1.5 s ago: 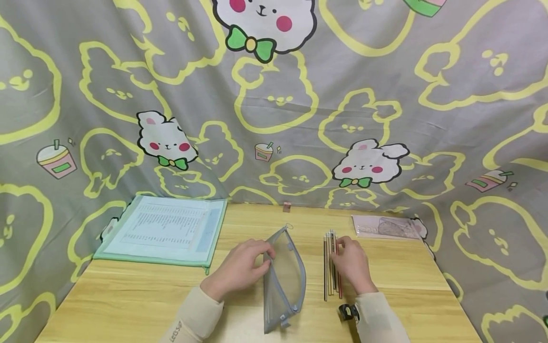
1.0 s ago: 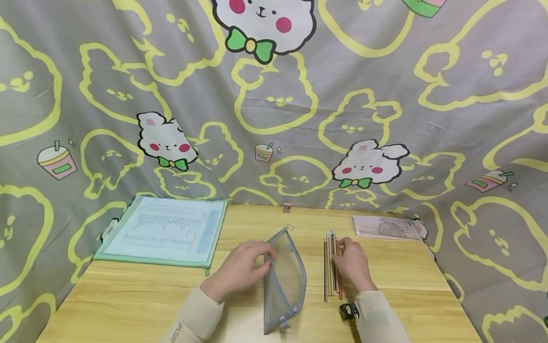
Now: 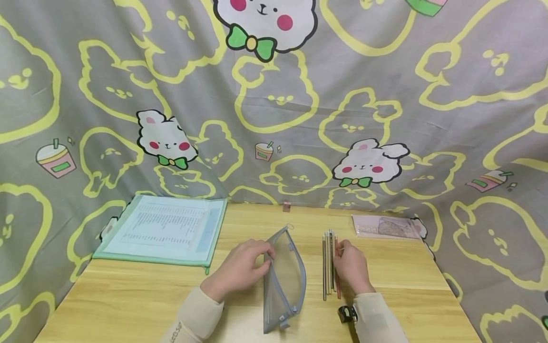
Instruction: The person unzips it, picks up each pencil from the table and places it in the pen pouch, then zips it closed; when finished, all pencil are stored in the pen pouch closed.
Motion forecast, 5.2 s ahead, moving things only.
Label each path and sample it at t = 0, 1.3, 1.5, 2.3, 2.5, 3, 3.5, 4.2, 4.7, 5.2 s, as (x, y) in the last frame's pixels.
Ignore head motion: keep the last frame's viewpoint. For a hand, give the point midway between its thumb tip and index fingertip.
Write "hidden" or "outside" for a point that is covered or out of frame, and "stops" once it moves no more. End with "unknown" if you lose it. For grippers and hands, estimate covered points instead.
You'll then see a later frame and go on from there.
red pencil: (337, 268) (315, 268) (312, 267) (300, 271) (297, 269) (283, 267) hidden hidden hidden hidden
right hand: (340, 255) (313, 255) (306, 257) (296, 260) (293, 259) (285, 261) (314, 248) (333, 245) stops

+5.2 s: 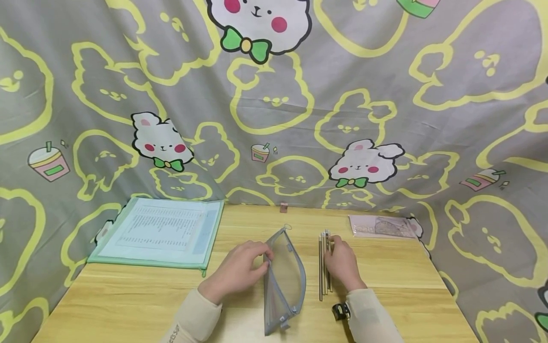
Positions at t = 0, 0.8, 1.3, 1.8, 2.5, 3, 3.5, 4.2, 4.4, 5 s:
yellow pencil: (330, 267) (331, 266) (321, 266) (301, 274) (293, 274) (291, 273) (288, 273) hidden hidden hidden
right hand: (331, 246) (330, 256) (321, 252) (298, 263) (289, 263) (287, 264) (285, 264) (305, 254) (316, 252) (324, 246)

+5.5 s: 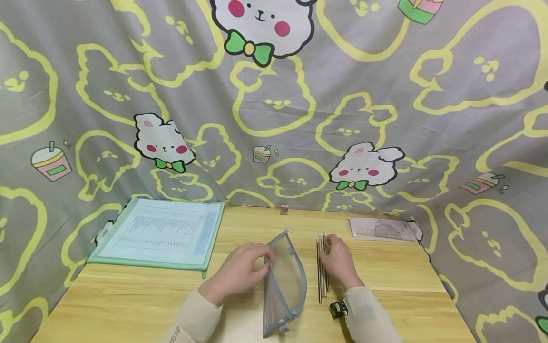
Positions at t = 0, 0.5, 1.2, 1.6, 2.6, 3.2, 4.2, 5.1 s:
dark pencil: (326, 266) (326, 266) (329, 268) (326, 267) (298, 280) (292, 279) hidden hidden
right hand: (325, 248) (327, 250) (328, 258) (325, 255) (294, 266) (290, 266) (289, 264) (319, 250)

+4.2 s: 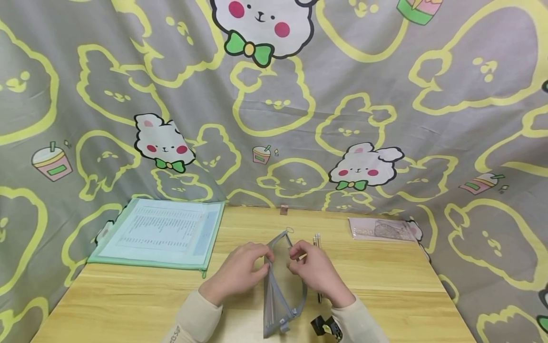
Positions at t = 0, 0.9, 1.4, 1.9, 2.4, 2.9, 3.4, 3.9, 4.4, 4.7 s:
yellow pencil: (322, 267) (322, 267) (322, 267) (322, 267) (321, 267) (322, 267) (324, 268) (317, 263) (301, 266) (296, 271)
right hand: (289, 263) (318, 250) (321, 250) (321, 250) (322, 252) (323, 257) (325, 256) (316, 250) (298, 257) (293, 262)

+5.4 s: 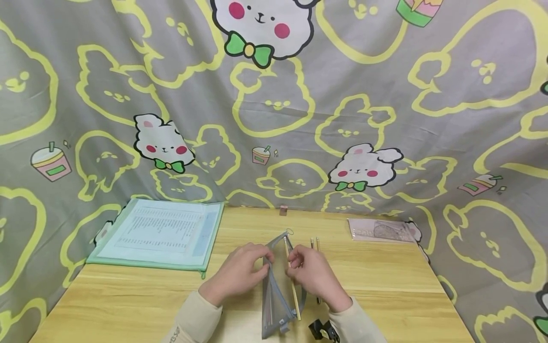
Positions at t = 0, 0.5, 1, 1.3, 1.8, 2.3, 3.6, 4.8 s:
yellow pencil: (319, 269) (319, 269) (319, 269) (319, 269) (319, 269) (319, 269) (318, 269) (305, 269)
right hand: (288, 270) (284, 268) (290, 263) (303, 260) (318, 252) (321, 251) (321, 259) (305, 260)

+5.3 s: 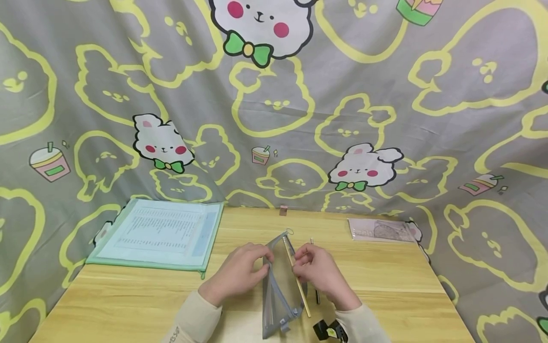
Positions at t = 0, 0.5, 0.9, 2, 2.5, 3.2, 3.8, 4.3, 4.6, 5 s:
right hand: (295, 267) (288, 268) (284, 270) (302, 260) (312, 255) (316, 252) (313, 260) (313, 264) (313, 258) (304, 257)

